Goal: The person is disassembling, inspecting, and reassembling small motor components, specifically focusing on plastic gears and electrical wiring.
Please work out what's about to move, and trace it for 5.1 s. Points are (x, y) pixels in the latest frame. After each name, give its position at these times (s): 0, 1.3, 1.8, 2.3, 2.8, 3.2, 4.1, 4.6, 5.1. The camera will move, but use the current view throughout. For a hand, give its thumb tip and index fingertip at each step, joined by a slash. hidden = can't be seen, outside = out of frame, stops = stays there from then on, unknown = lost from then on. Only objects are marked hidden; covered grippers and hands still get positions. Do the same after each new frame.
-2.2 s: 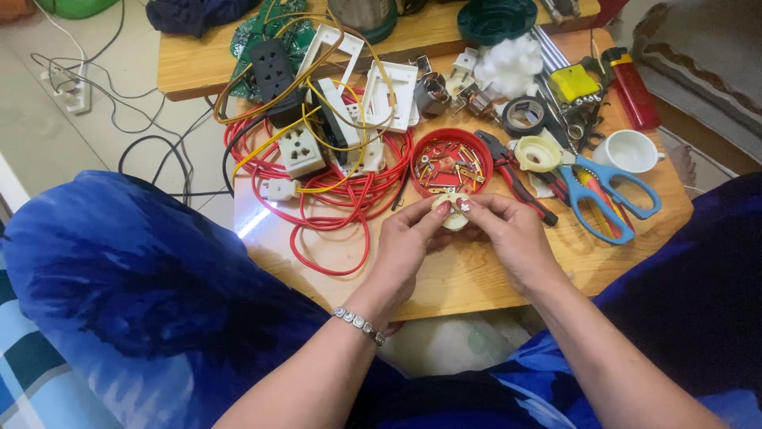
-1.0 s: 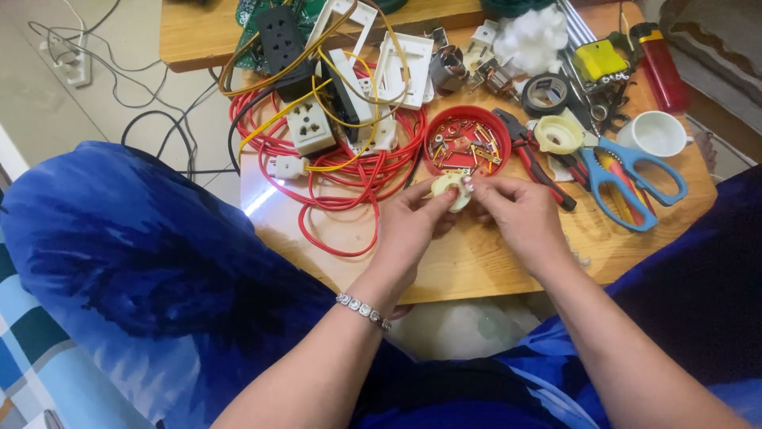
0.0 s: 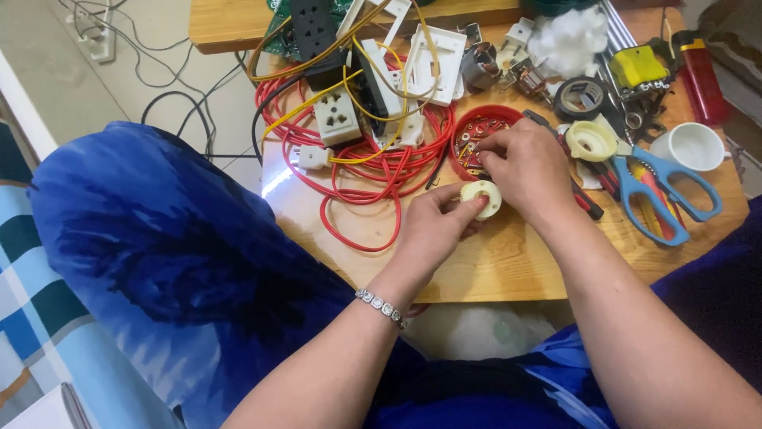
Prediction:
right hand: (486, 156)/(482, 148) (497, 145)/(498, 139) (503, 137)/(501, 137) (518, 160)/(505, 156) (504, 157)/(493, 150) (498, 158)/(490, 150) (497, 157)/(496, 151) (538, 156)/(524, 141) (531, 182)/(526, 169)

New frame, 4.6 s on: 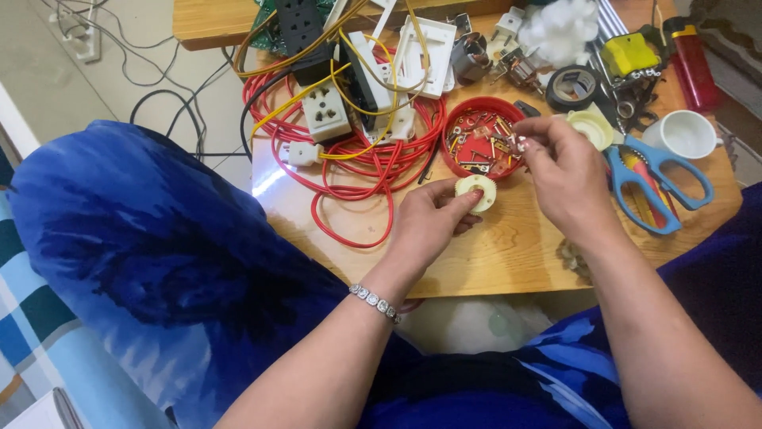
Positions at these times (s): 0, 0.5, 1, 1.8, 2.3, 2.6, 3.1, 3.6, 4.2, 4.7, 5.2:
small metal screw: hidden (512, 171) (506, 178) hidden hidden (484, 182) stops
right hand: (532, 147)/(518, 132) (526, 174)/(521, 160) (519, 176)/(521, 165) (495, 194)/(494, 180) (492, 195)/(495, 180) (498, 187)/(503, 172) (492, 187)/(498, 174) (500, 153)/(490, 139) (490, 130)/(480, 121) (491, 128)/(487, 121) (495, 128)/(494, 125)

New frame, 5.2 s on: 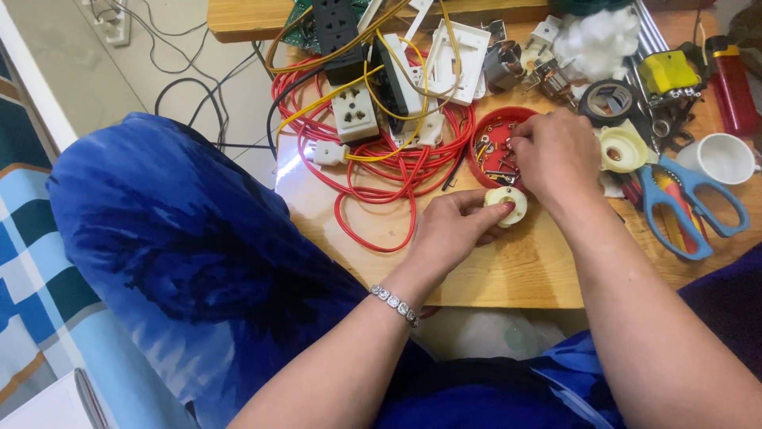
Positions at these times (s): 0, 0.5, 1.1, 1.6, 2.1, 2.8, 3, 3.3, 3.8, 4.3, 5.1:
right hand: (517, 141)/(517, 138) (549, 150)/(547, 128) (537, 210)/(542, 183) (531, 211)/(536, 185) (530, 216)/(536, 187) (546, 204)/(545, 185) (539, 211)/(532, 200) (535, 208)/(529, 202) (530, 221)/(523, 204) (531, 215)/(523, 204) (537, 212)/(533, 201)

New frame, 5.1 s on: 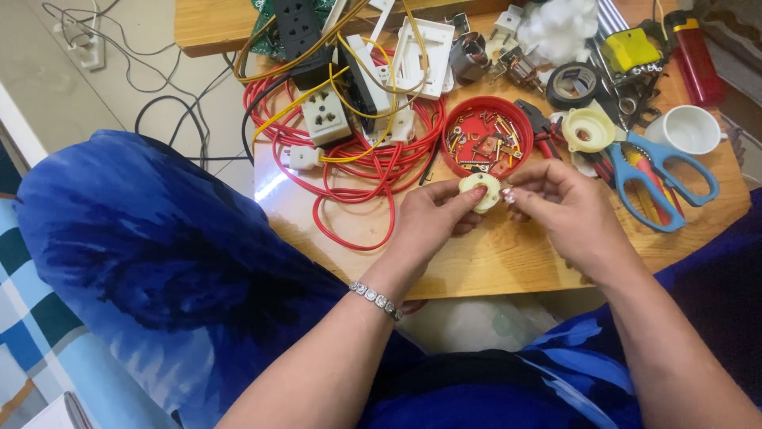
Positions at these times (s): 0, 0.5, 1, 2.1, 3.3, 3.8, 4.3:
right hand: (515, 197)/(511, 187) (511, 202)/(513, 181) (503, 202)/(510, 182) (495, 197)/(505, 184) (487, 208)/(489, 195) (495, 192)/(487, 183) (501, 189)/(494, 182)

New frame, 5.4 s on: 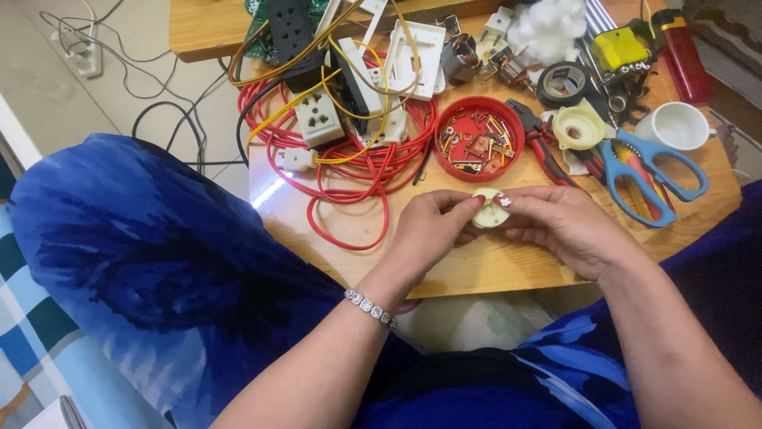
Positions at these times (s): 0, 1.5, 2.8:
cream round plastic disc with holes: (489, 209) (500, 226) (489, 219)
left hand: (477, 203)/(480, 210) (491, 218)/(493, 218) (483, 215)/(479, 213)
right hand: (510, 201)/(497, 203) (514, 211)/(500, 216) (528, 163)/(519, 165)

